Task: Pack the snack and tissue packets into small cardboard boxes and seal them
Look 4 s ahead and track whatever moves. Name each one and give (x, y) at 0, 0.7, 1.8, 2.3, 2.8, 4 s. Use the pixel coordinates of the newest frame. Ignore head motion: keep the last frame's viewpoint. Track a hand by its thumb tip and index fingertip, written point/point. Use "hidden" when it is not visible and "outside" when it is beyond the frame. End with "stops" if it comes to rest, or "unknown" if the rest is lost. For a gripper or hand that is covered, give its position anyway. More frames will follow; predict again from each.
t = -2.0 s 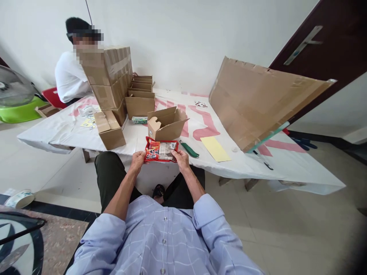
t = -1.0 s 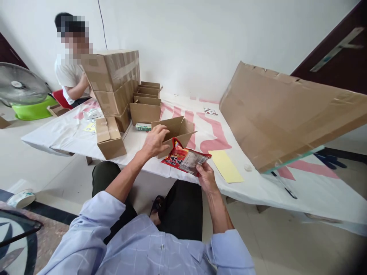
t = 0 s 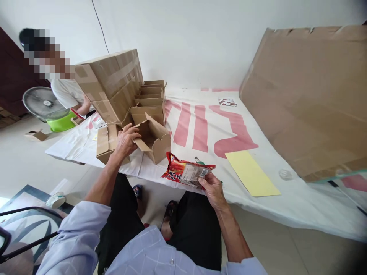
red snack packet: (188, 172) (191, 171) (201, 167) (188, 166) (185, 166) (191, 167)
small open cardboard box: (150, 137) (142, 137) (155, 140) (149, 149) (148, 148) (154, 144)
left hand: (136, 141)/(141, 137) (129, 142)/(133, 140) (170, 160)/(167, 164) (152, 148)/(154, 137) (144, 154)/(144, 157) (176, 138)/(172, 139)
right hand: (199, 177)/(198, 170) (202, 177)/(201, 171) (211, 170)/(212, 166) (197, 162)/(199, 162) (188, 163)/(188, 156) (160, 167)/(158, 160)

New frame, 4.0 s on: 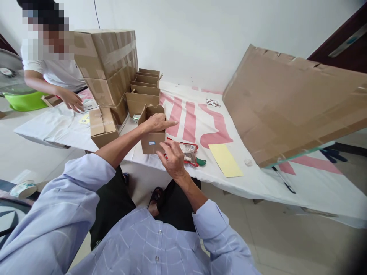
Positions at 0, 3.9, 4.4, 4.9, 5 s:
small white label sticker: (152, 143) hidden (210, 148) stops

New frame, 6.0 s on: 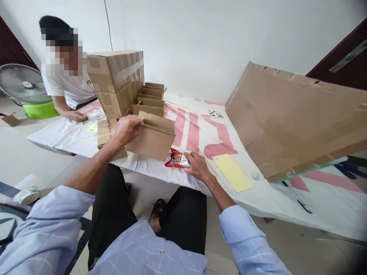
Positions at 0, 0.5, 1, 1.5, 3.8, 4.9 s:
red snack packet: (180, 160) (179, 159) (177, 157) (171, 162) (171, 164) (147, 120)
small open cardboard box: (151, 137) (167, 161) (151, 126) (143, 129) hidden (149, 109)
left hand: (137, 127)/(142, 129) (144, 165)/(148, 168) (136, 124)/(140, 126) (150, 145)/(145, 146) unknown
right hand: (186, 167)/(184, 154) (188, 166)/(187, 161) (183, 163)/(182, 152) (176, 167)/(174, 155) (171, 174)/(172, 159) (173, 168)/(176, 157)

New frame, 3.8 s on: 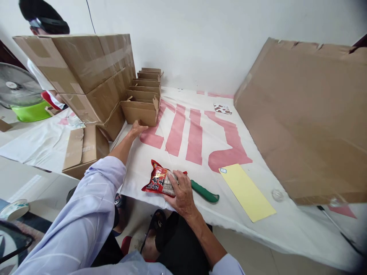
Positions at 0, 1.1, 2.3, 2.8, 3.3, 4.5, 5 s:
red snack packet: (163, 182) (135, 124) stops
small taped cardboard box: (85, 151) (85, 151) hidden (127, 169) (140, 178) (138, 188) (136, 189)
green utility knife: (204, 192) (204, 192) (204, 192) (204, 192) (204, 192) (143, 182) (142, 184)
right hand: (166, 192)/(166, 174) (168, 185)/(170, 172) (173, 182)/(172, 175) (162, 191)/(163, 178) (175, 181)/(172, 174) (140, 183)/(141, 186) (140, 186)/(141, 188)

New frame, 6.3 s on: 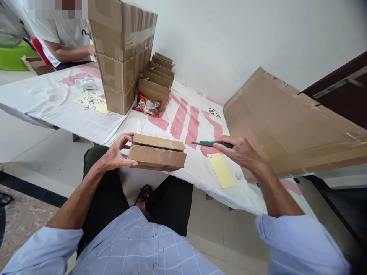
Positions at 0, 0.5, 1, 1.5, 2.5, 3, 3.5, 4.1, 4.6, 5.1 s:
small taped cardboard box: (157, 153) (168, 155) (174, 153) (175, 156) (177, 157) (177, 155) (175, 156) (175, 156) (169, 157) (166, 157)
green utility knife: (180, 152) (192, 159) hidden hidden (198, 168) stops
white Super Meal snack packet: hidden hidden hidden (176, 151) (176, 151) (176, 151) (176, 151) (176, 151) (166, 154) (164, 153)
left hand: (138, 163)/(133, 144) (141, 157)/(143, 134) (148, 158)/(148, 138) (148, 159)/(149, 142) (144, 154)/(148, 137) (152, 151)/(149, 136) (151, 155)/(150, 132) (142, 146)/(144, 130) (149, 164)/(145, 130) (152, 162)/(145, 123)

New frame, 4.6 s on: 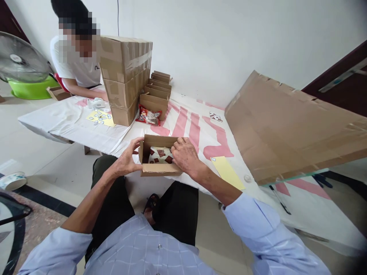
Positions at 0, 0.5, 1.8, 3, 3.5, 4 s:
small taped cardboard box: (161, 156) (160, 156) (188, 163) stops
white Super Meal snack packet: (161, 155) (160, 155) (194, 164) (167, 175) (163, 183) (191, 162)
left hand: (149, 168)/(145, 137) (152, 166)/(145, 131) (159, 145)/(159, 137) (159, 162)/(154, 157) (156, 168)/(152, 166) (163, 134)/(159, 136)
right hand: (172, 155)/(172, 154) (173, 155)/(174, 153) (201, 151)/(202, 148) (174, 166)/(174, 157) (170, 172)/(171, 164) (198, 146)/(202, 127)

